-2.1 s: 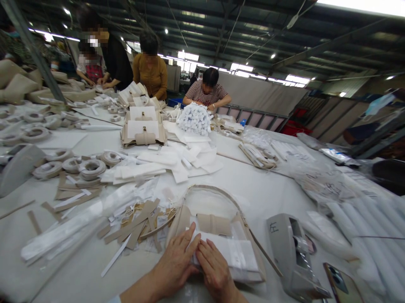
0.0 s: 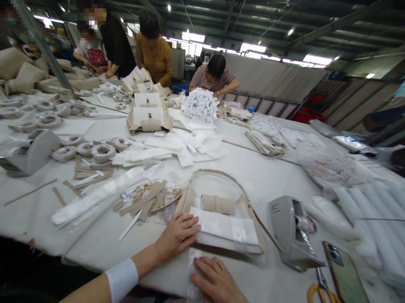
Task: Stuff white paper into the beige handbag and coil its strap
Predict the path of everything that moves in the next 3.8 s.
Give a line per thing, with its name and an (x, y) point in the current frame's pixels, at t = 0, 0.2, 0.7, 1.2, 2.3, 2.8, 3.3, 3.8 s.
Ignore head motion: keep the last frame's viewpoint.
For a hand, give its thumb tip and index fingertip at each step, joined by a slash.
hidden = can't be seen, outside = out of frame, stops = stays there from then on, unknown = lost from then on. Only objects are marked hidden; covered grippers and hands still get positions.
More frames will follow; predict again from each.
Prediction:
white paper strip: (195, 271) (194, 279) (194, 251) (196, 210) (199, 204) stops
left hand: (196, 237)/(202, 228) (196, 238)/(201, 228) (195, 235)/(202, 227) (199, 230)/(200, 225) (211, 243)/(205, 213) (208, 233)/(204, 215) (207, 236)/(204, 216) (208, 240)/(204, 216)
right hand: (208, 290)/(193, 280) (203, 266)/(192, 270) (198, 237)/(190, 241) (201, 212)/(198, 217) (206, 199)/(206, 201) (206, 211)/(199, 204) (205, 206)/(203, 198) (206, 199)/(203, 196)

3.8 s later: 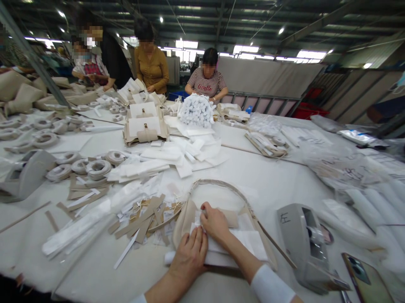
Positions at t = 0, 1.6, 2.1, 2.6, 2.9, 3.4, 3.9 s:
left hand: (211, 262)/(206, 234) (199, 256)/(210, 243) (201, 257)/(209, 242) (206, 260)/(207, 235) (211, 264)/(208, 236) (212, 257)/(207, 234) (206, 248)/(206, 234)
right hand: (206, 214)/(203, 210) (365, 295)/(352, 294) outside (305, 283)/(302, 281) (226, 228)/(225, 236) (203, 215)/(202, 221) (200, 220)/(202, 219)

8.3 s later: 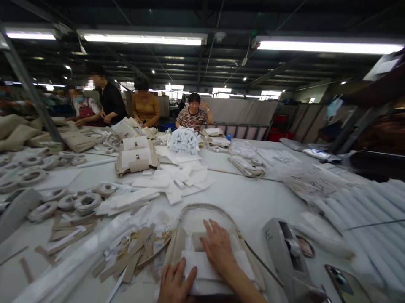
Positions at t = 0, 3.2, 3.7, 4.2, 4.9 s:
beige handbag: (212, 258) (196, 260) stops
coiled beige strap: hidden (204, 232) (203, 227) (202, 222) (203, 222)
left hand: (185, 289)/(195, 268) (193, 218)/(199, 211) (202, 219)/(204, 208) (202, 218)/(204, 214) (134, 245)/(133, 241)
right hand: (207, 236)/(206, 221) (215, 245)/(208, 235) (213, 233)/(207, 230) (210, 228)/(205, 220) (208, 228)/(206, 215)

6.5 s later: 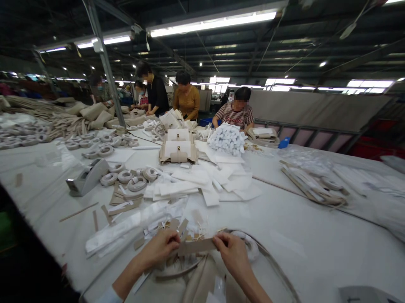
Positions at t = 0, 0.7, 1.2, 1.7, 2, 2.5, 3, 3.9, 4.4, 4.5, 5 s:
short beige strip: (196, 246) (228, 272) (247, 279) (259, 261) (250, 252) (245, 245) (247, 248) (246, 254) (246, 250) (245, 250) (242, 246)
left hand: (176, 243)/(178, 245) (217, 258)/(220, 262) (240, 269)/(245, 267) (244, 243)/(246, 233) (239, 239)/(243, 239) (247, 241)/(243, 237) (239, 240)/(241, 237) (242, 230)/(239, 236) (231, 236)/(240, 241) (232, 236)/(240, 242) (242, 241)/(245, 237)
right hand: (216, 236)/(213, 244) (238, 284)/(233, 288) (255, 287)/(254, 274) (270, 274)/(268, 286) (262, 265)/(259, 261) (252, 257)/(249, 248) (254, 255)/(249, 251) (258, 251)/(260, 250) (259, 253)/(255, 256) (257, 251)/(255, 256) (259, 243)/(256, 251)

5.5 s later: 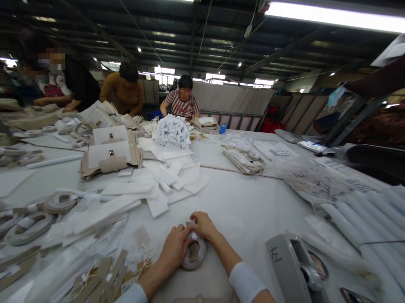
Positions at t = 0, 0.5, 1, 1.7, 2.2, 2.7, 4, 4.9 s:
short beige strip: (192, 240) (192, 237) (196, 229) (197, 229) (196, 229) (194, 226) stops
left hand: (189, 238)/(194, 229) (190, 238)/(193, 231) (194, 243)/(195, 236) (194, 242)/(197, 237) (190, 241)/(197, 235) (190, 236)/(190, 231) (188, 232)/(193, 231) (192, 226)/(191, 228)
right hand: (191, 227)/(190, 221) (193, 225)/(191, 224) (197, 222)/(192, 225) (199, 260)/(194, 259) (204, 233)/(200, 240) (198, 228)/(195, 231) (195, 238)/(191, 234) (197, 239)/(192, 234)

